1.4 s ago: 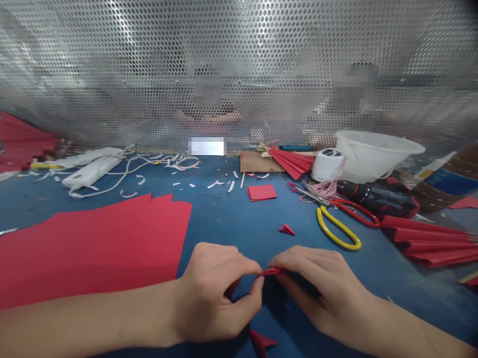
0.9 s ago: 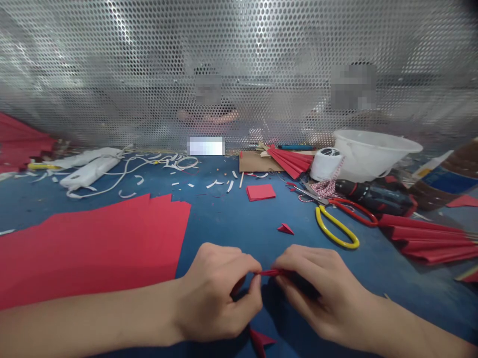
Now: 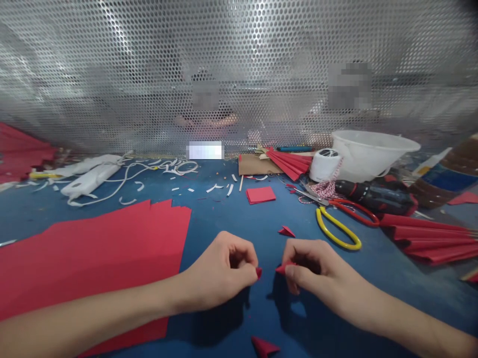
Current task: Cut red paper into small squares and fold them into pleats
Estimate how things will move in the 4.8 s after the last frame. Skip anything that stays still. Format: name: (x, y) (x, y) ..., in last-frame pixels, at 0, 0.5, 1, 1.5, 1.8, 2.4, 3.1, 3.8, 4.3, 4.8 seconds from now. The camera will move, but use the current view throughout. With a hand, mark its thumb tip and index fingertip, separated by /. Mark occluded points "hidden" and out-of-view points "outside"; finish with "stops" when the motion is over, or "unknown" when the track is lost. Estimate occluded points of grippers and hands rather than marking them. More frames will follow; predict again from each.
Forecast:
folded red paper triangle: (282, 268) (284, 253) (282, 245) (286, 262) (287, 259) (281, 260) (279, 257) (281, 255) (278, 263) (280, 261)
folded red paper triangle: (258, 271) (264, 256) (264, 252) (268, 258) (270, 257) (270, 261) (269, 258) (269, 259) (269, 263) (273, 261)
left hand: (250, 276)/(252, 283) (257, 258)/(265, 270) (256, 256)/(260, 266) (261, 258)/(264, 269) (263, 257)/(269, 270) (260, 263)/(265, 278) (262, 262)/(267, 275) (261, 261)/(264, 274) (264, 269)/(265, 277) outside
right hand: (278, 268)/(289, 283) (282, 255)/(279, 264) (283, 250)/(281, 258) (293, 271)/(284, 269) (292, 267)/(283, 268) (278, 266)/(273, 276) (276, 265)/(267, 266) (277, 262)/(272, 262) (280, 266)/(271, 262) (280, 268)/(276, 270)

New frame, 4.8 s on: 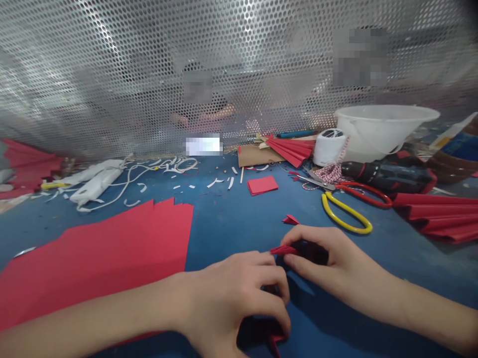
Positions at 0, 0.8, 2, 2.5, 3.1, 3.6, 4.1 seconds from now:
folded red paper triangle: (285, 251) (284, 251) (284, 250) (286, 252) (292, 272) (342, 220) (396, 220)
folded red paper triangle: (275, 341) (280, 308) (274, 290) hidden hidden hidden hidden
left hand: outside/(286, 351) (283, 326)/(291, 312) (272, 296)/(291, 278) (282, 287)/(301, 277) (282, 292)/(309, 295) (282, 297)/(305, 295) (284, 292)/(298, 290)
right hand: (285, 257)/(282, 259) (282, 253)/(275, 252) (284, 294)/(285, 294) unknown

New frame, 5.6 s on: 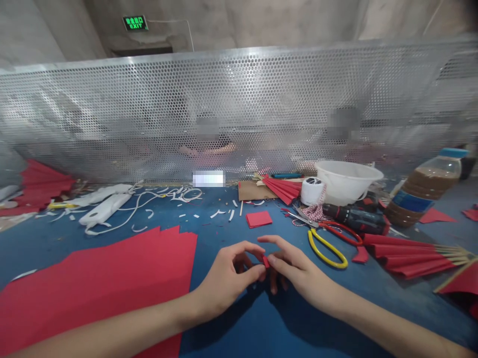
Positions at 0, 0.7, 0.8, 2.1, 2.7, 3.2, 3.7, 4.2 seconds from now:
folded red paper triangle: hidden hidden hidden (262, 260) (261, 260) (262, 263) (264, 265) (266, 270)
folded red paper triangle: (266, 262) (265, 261) (265, 261) (267, 259) (267, 262) (267, 266) (270, 269) (270, 275)
left hand: (266, 265)/(267, 256) (262, 260)/(259, 265) (263, 261)/(259, 265) (266, 269)/(267, 263) (263, 264)/(267, 263) (265, 266)/(268, 269) stops
right hand: (267, 255)/(258, 245) (265, 268)/(265, 273) (265, 267)/(266, 272) (264, 264)/(263, 266) (269, 268)/(273, 271) (269, 264)/(268, 271) (274, 272)/(271, 280) (278, 283)/(274, 290)

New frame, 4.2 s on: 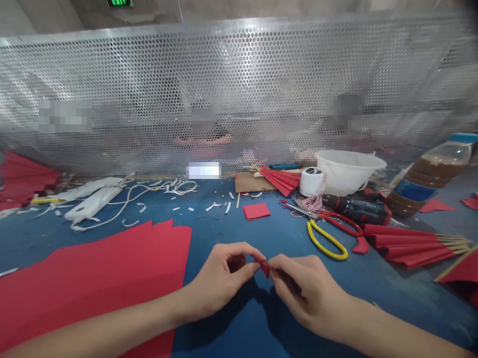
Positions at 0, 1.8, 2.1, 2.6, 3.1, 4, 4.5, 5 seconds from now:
small red paper square: (256, 211) (256, 211) (256, 211) (252, 212) (259, 251) (264, 267) (261, 262) (263, 260)
left hand: (262, 263)/(265, 265) (265, 266)/(262, 279) (266, 269)/(264, 281) (262, 267)/(262, 279) (250, 237)/(253, 235) (254, 257)/(266, 256) (255, 249)/(257, 261) (260, 266)/(263, 281)

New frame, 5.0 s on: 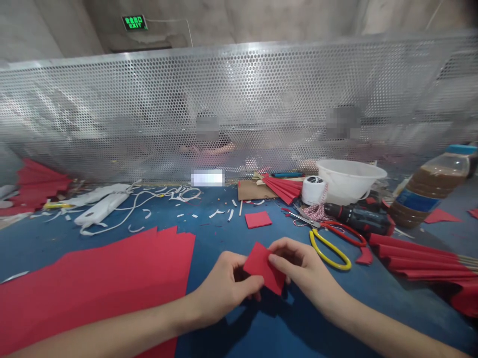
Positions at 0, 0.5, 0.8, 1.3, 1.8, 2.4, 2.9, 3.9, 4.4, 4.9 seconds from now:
small red paper square: (265, 267) (262, 264) (263, 260) (267, 265) (268, 266) (268, 266) (267, 267) (268, 259) (265, 254) (263, 257)
left hand: (263, 274)/(266, 289) (257, 262)/(268, 257) (249, 260)/(264, 251) (258, 256)/(262, 264) (261, 261)/(264, 272) (263, 269)/(264, 275) (265, 271)/(265, 275) (263, 264)/(262, 268) (260, 259)/(259, 262) (271, 277)/(273, 266)
right hand: (268, 255)/(266, 259) (267, 262)/(261, 271) (270, 254)/(260, 268) (264, 267)/(262, 270) (264, 266)/(264, 270) (265, 267)/(265, 271) (265, 265)/(263, 270) (267, 258)/(270, 272) (273, 250)/(275, 264) (265, 264)/(265, 249)

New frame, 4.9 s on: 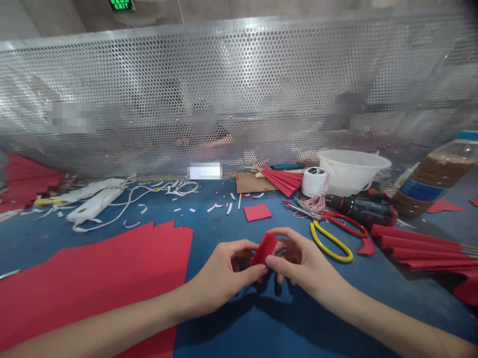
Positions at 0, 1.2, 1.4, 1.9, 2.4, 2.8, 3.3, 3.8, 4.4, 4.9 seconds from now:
small red paper square: (264, 252) (266, 265) (265, 267) (265, 268) (264, 271) (264, 270) (266, 263) (269, 257) (272, 273) (272, 276)
left hand: (271, 272)/(273, 259) (265, 259)/(267, 267) (265, 260)/(265, 271) (264, 266)/(266, 268) (263, 261)/(266, 270) (262, 262)/(267, 268) (265, 265)/(264, 272) (259, 267)/(258, 277) (260, 275)/(256, 285) (258, 277)/(256, 287)
right hand: (265, 259)/(265, 242) (266, 277)/(263, 246) (270, 252)/(266, 247) (266, 262)/(265, 261) (268, 271)/(263, 263) (268, 273)/(263, 263) (267, 267)/(265, 257) (267, 258)/(268, 241) (265, 266)/(265, 268) (265, 269)/(271, 288)

